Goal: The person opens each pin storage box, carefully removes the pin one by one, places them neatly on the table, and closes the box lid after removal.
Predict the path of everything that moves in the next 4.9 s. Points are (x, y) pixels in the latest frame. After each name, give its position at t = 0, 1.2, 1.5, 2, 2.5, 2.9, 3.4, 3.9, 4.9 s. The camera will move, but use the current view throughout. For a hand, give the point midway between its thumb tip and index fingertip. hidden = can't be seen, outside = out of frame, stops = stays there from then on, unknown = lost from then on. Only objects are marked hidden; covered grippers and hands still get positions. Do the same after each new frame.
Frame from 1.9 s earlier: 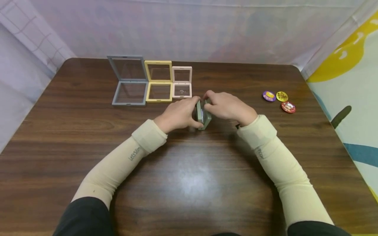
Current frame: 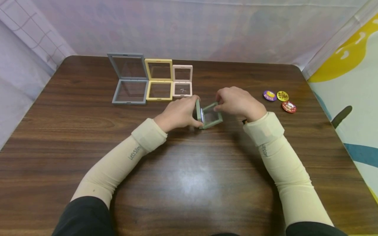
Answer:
right hand: (214, 107) (218, 116) (210, 117) (199, 120) (202, 119) (201, 118) (208, 120) stops

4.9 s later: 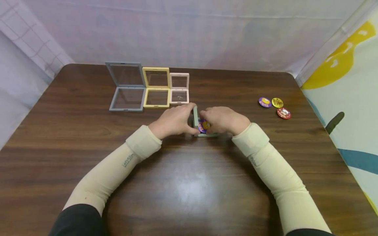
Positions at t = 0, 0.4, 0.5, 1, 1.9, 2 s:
round purple and yellow pin: (204, 125) (204, 126) (204, 126) (212, 116) (265, 95) (277, 94)
right hand: (204, 128) (205, 128) (205, 127) (212, 118) (261, 97) (273, 96)

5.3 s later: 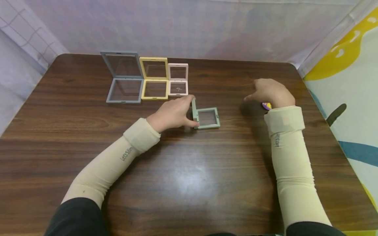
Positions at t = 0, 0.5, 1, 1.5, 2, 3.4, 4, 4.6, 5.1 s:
small green hinged display box: (203, 116) (199, 116) (199, 117) (200, 115) (201, 110) (204, 91) (205, 82) (205, 80) (202, 80)
left hand: (196, 113) (196, 115) (196, 113) (193, 118) (190, 120) (186, 131) stops
right hand: (245, 96) (201, 121) (202, 121) (203, 124) (205, 127) (206, 108) (208, 99) (208, 95) (204, 96)

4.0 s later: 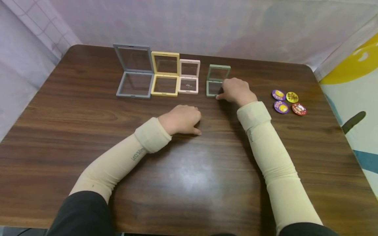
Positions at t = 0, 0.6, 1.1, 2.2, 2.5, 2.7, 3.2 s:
small green hinged display box: (217, 81) (217, 78) (213, 78) (209, 78) stops
left hand: (196, 131) (196, 131) (196, 131) (196, 133) (196, 132) (196, 131) (196, 119)
right hand: (219, 98) (218, 94) (215, 94) (211, 94) (211, 94) (210, 92) (210, 86)

